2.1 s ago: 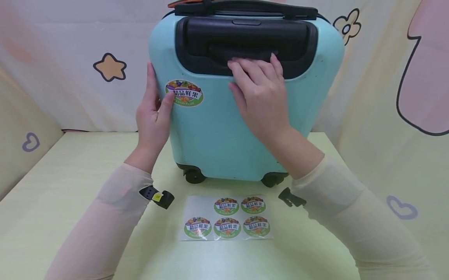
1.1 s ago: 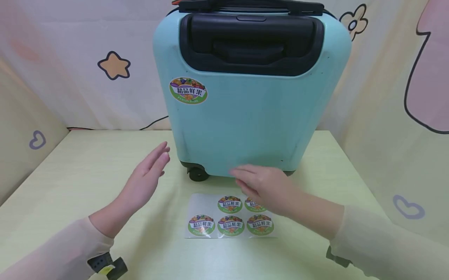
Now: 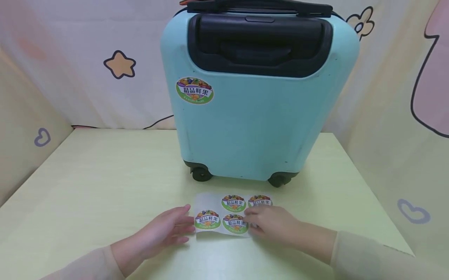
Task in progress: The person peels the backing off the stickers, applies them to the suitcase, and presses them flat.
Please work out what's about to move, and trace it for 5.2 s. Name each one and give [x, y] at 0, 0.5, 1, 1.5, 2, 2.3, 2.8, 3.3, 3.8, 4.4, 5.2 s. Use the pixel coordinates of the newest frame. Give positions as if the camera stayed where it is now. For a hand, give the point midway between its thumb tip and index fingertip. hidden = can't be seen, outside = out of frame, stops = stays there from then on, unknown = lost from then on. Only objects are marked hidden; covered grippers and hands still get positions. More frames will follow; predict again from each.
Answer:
oval fruit sticker: [207, 220] [216, 222] [220, 226] [221, 228] [221, 228] [222, 227] [226, 221] [237, 214] [239, 211] [233, 198] [237, 185]
oval fruit sticker: [234, 203] [237, 200] [231, 207] [220, 207] [218, 208] [222, 208] [227, 205] [234, 202] stops
left hand: [195, 205] [209, 214] [219, 216] [221, 217] [222, 218] [216, 218] [205, 219] [201, 218] [196, 215] [227, 199] [229, 182]
right hand: [249, 219] [234, 217] [219, 225] [221, 225] [222, 225] [226, 222] [236, 216] [249, 208] [252, 204] [246, 197] [244, 180]

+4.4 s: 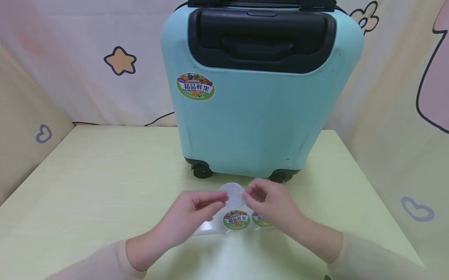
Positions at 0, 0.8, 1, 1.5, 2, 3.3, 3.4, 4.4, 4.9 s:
oval fruit sticker: [234, 195] [237, 182] [238, 178] [247, 149] [246, 111] [244, 96] stops
left hand: [228, 197] [230, 180] [228, 174] [220, 141] [224, 73] [235, 81] [236, 81] unknown
right hand: [247, 194] [245, 177] [250, 172] [262, 151] [263, 115] [259, 100] [260, 100] [261, 99] [228, 126]

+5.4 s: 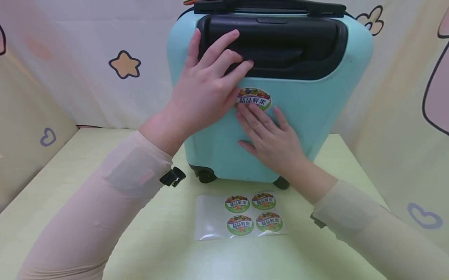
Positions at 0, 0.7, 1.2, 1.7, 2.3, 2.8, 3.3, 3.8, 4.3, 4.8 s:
right hand: [238, 128] [252, 124] [255, 122] [252, 124] [238, 120] [253, 115] [235, 115] [237, 116] [245, 114] [254, 116]

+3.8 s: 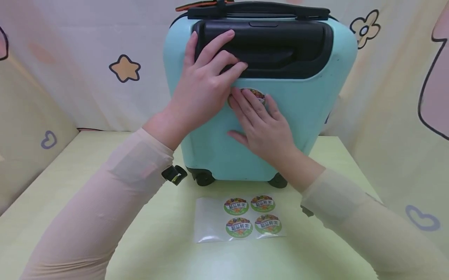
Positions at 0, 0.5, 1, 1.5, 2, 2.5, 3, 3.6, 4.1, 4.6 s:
right hand: [230, 118] [237, 116] [246, 118] [243, 126] [232, 129] [226, 122] [240, 116] [246, 123] [245, 126] [253, 123]

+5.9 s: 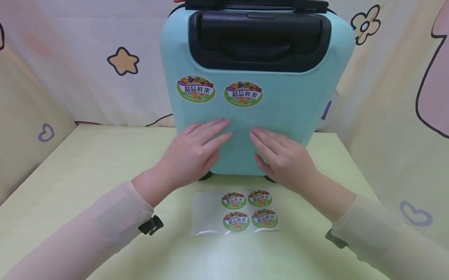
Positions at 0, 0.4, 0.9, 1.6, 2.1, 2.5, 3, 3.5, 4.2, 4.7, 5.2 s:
white sticker backing sheet: [235, 212] [235, 212] [235, 212] [235, 212] [235, 221] [239, 220] [242, 217] [242, 216] [241, 220] [236, 220] [235, 219]
oval fruit sticker: [234, 201] [234, 201] [234, 201] [234, 201] [233, 207] [237, 204] [239, 199] [239, 201] [239, 202] [241, 203] [244, 203]
left hand: [227, 142] [223, 161] [223, 185] [219, 196] [220, 200] [225, 199] [229, 197] [229, 196] [230, 198] [227, 198] [221, 195]
right hand: [252, 145] [251, 160] [245, 183] [240, 201] [239, 207] [234, 207] [234, 205] [232, 203] [234, 206] [238, 203] [253, 200]

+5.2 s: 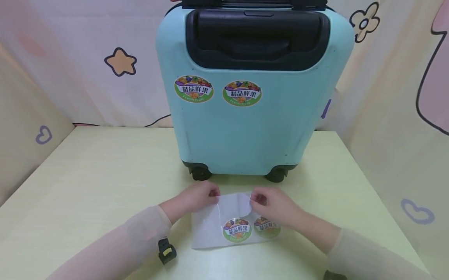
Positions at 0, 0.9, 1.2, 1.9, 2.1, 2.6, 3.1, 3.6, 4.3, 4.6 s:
oval fruit sticker: [244, 204] [241, 187] [240, 182] [244, 173] [244, 169] [254, 159] [286, 115] [289, 103] [289, 99] [289, 98]
left hand: [221, 196] [241, 186] [244, 182] [236, 172] [235, 168] [234, 159] [244, 116] [270, 86] [269, 81] [269, 82]
right hand: [253, 200] [251, 189] [239, 186] [255, 170] [258, 168] [270, 160] [299, 122] [302, 108] [302, 105] [307, 104]

